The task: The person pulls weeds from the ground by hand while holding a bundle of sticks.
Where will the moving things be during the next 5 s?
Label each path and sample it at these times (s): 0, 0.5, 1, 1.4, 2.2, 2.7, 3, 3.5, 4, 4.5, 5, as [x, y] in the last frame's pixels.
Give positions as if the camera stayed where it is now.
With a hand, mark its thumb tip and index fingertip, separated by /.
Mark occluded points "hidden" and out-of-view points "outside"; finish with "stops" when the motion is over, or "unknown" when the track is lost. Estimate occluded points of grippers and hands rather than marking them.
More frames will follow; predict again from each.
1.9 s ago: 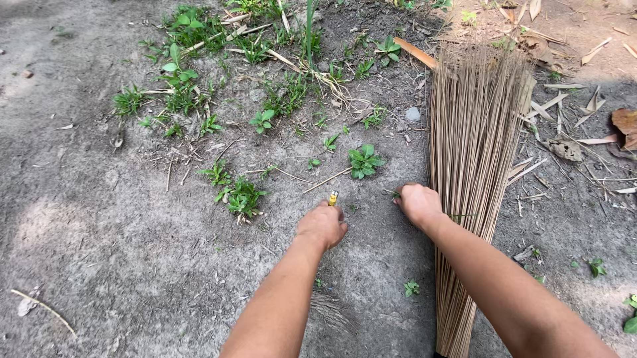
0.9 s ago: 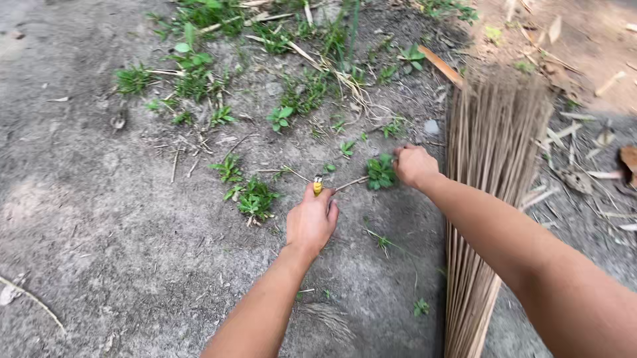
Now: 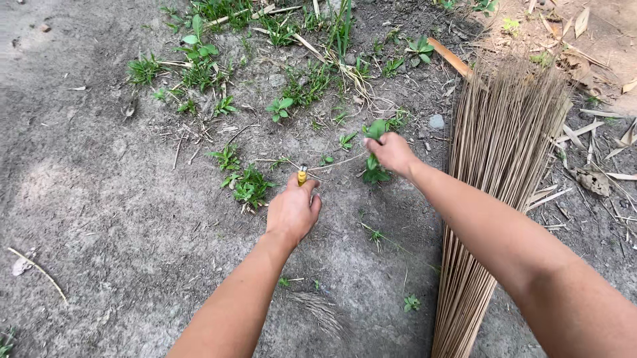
yellow lighter: [302, 176] [286, 183] [296, 188] [287, 185] [280, 217] [461, 170] [364, 109] [311, 103] [320, 85] [308, 93] [311, 97]
broad-leaved rosette weed: [375, 139] [376, 167] [373, 169] [317, 238] [360, 258] stops
bushy weed clump: [251, 187] [251, 187] [251, 187] [251, 187] [251, 187] [251, 187] [251, 187] [293, 209] [292, 207] [292, 204] [297, 213]
thin dry twig: [338, 162] [329, 217] stops
left hand: [316, 198]/[316, 184] [299, 207]/[299, 193] [305, 215]/[307, 201] [299, 215]/[300, 199] [297, 247]/[291, 235] [469, 222]/[454, 212] [374, 151]/[364, 144] [333, 140]/[318, 132] [345, 125]/[330, 119] [335, 130]/[320, 122] [339, 133]/[322, 125]
right hand: [362, 149]/[368, 162] [377, 175]/[397, 172] [375, 177]/[385, 178] [320, 237]/[332, 235] [355, 247]/[350, 243] [364, 229]/[364, 229] [314, 205]/[324, 210] [315, 214]/[318, 220] [301, 206]/[312, 206] [298, 203]/[300, 210] [304, 229]/[313, 239]

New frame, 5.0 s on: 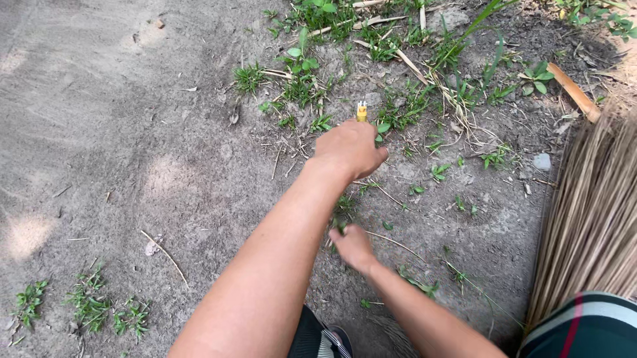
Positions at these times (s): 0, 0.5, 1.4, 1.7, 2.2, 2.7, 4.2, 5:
yellow lighter: [361, 112] [368, 109] [378, 113] [376, 113] [379, 118] [375, 127] [440, 181] [435, 168]
bushy weed clump: [336, 231] [436, 212] [488, 273] stops
left hand: [387, 153]/[369, 141] [393, 151]/[375, 140] [399, 155]/[381, 142] [396, 155]/[380, 142] [397, 160]/[377, 148] [393, 166]/[379, 154] [460, 202]/[455, 192] [456, 186]/[450, 175]
right hand: [333, 232]/[340, 243] [397, 231]/[415, 236] [337, 215]/[340, 208] [349, 237]/[356, 237] [359, 225]/[375, 219] [360, 203]/[360, 202] [468, 242]/[460, 232] [458, 239]/[464, 237]

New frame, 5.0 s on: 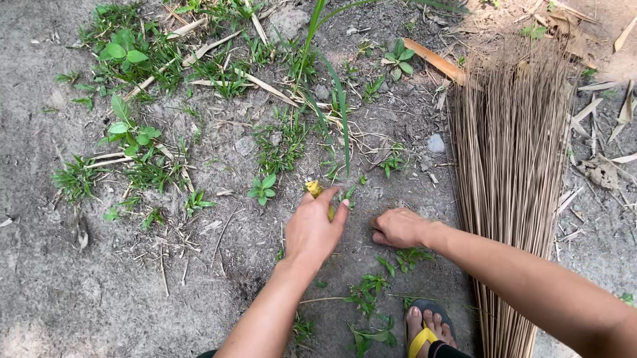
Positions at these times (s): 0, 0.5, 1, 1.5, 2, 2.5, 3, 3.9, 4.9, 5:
yellow lighter: [315, 189] [300, 197] [298, 195] [310, 194] [304, 198] [303, 198] [301, 200] [190, 234] [186, 250] [192, 239]
left hand: [345, 205]/[335, 188] [333, 211]/[322, 194] [330, 207]/[319, 191] [342, 209]/[332, 193] [338, 213]/[326, 195] [336, 214]/[326, 194] [335, 217]/[324, 197] [229, 239]/[216, 226] [214, 269]/[204, 265] [213, 263]/[206, 263]
right hand: [375, 239]/[380, 231] [359, 214]/[349, 201] [354, 220]/[364, 214] [390, 193]/[399, 194] [398, 164]/[407, 152] [397, 175]/[408, 179] [375, 241]/[395, 237] [265, 209]/[254, 202] [267, 212]/[269, 212] [255, 219]/[257, 218]

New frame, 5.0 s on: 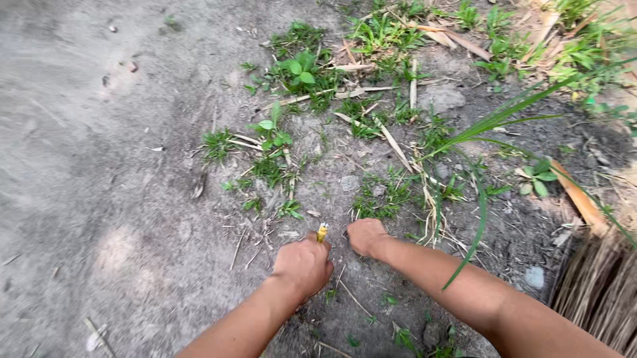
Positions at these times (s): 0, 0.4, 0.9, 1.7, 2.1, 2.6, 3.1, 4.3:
yellow lighter: [321, 233] [335, 231] [326, 230] [276, 225] [282, 223] [290, 224] [301, 221] [301, 229]
small narrow-leaved weed: [290, 209] [290, 209] [290, 209] [317, 198] [313, 248] [320, 279] stops
tall long-bladed grass: [483, 126] [483, 126] [483, 126] [483, 126] [483, 126] [483, 126] [483, 126] [508, 198]
left hand: [330, 264]/[321, 259] [330, 258]/[325, 253] [330, 263]/[330, 249] [290, 252]/[288, 247] [295, 249]/[292, 243] [293, 244]/[304, 224] [298, 243]/[314, 226] [303, 251]/[315, 232]
right hand: [357, 241]/[358, 241] [389, 233]/[386, 227] [413, 289]/[409, 281] [316, 200]/[327, 207] [318, 253]/[332, 255] [391, 185]/[403, 160] [405, 175]/[421, 188] [437, 157]/[436, 156]

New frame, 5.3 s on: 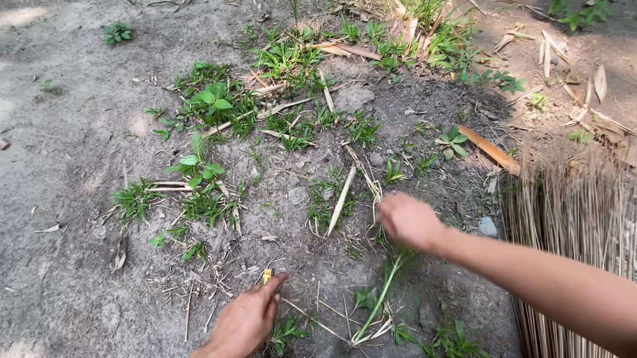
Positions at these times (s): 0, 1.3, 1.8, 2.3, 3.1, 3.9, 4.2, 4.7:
yellow lighter: [267, 276] [236, 272] [225, 276] [216, 277] [220, 276] [216, 275] [220, 276] [222, 278]
leafy seedling: [198, 164] [198, 164] [198, 164] [221, 196] [242, 245] stops
grass tuft: [206, 206] [206, 206] [206, 206] [206, 206] [196, 223] [207, 225] [211, 221] [223, 219]
left hand: [273, 300]/[283, 276] [242, 299]/[253, 271] [231, 302]/[241, 272] [224, 301]/[234, 272] [225, 300]/[234, 274] stops
right hand: [383, 219]/[389, 214] [316, 237]/[318, 227] [235, 212]/[216, 206] [249, 193]/[246, 190] [222, 220]/[219, 215] [217, 226]/[234, 227] [224, 229]/[241, 226] [234, 220]/[249, 223]

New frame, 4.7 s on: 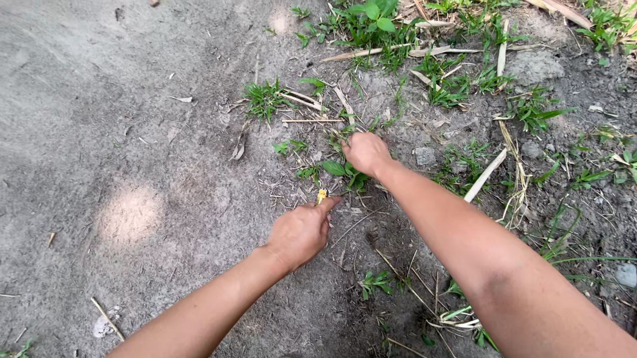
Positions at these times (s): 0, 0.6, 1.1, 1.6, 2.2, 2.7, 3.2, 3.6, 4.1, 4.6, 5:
yellow lighter: [321, 197] [316, 198] [318, 194] [313, 198] [310, 197] [314, 193] [305, 204] stops
grass tuft: [345, 139] [356, 150] [410, 187] [423, 206] stops
left hand: [323, 219]/[338, 197] [314, 218]/[331, 198] [315, 215]/[332, 199] [312, 222]/[328, 202] [305, 221]/[323, 202] [312, 218]/[328, 196] [303, 228]/[322, 207] [302, 224]/[319, 204] [300, 224]/[318, 206] [304, 224]/[320, 206] [305, 222]/[321, 203]
right hand: [342, 144]/[353, 153] [364, 166]/[377, 169] [402, 202]/[439, 208] [302, 163]/[325, 163] [346, 197]/[363, 201] [403, 227]/[429, 230] [348, 136]/[345, 133] [346, 202]/[335, 187] [313, 154]/[314, 146] [375, 146]/[375, 142] [387, 138]/[386, 132]

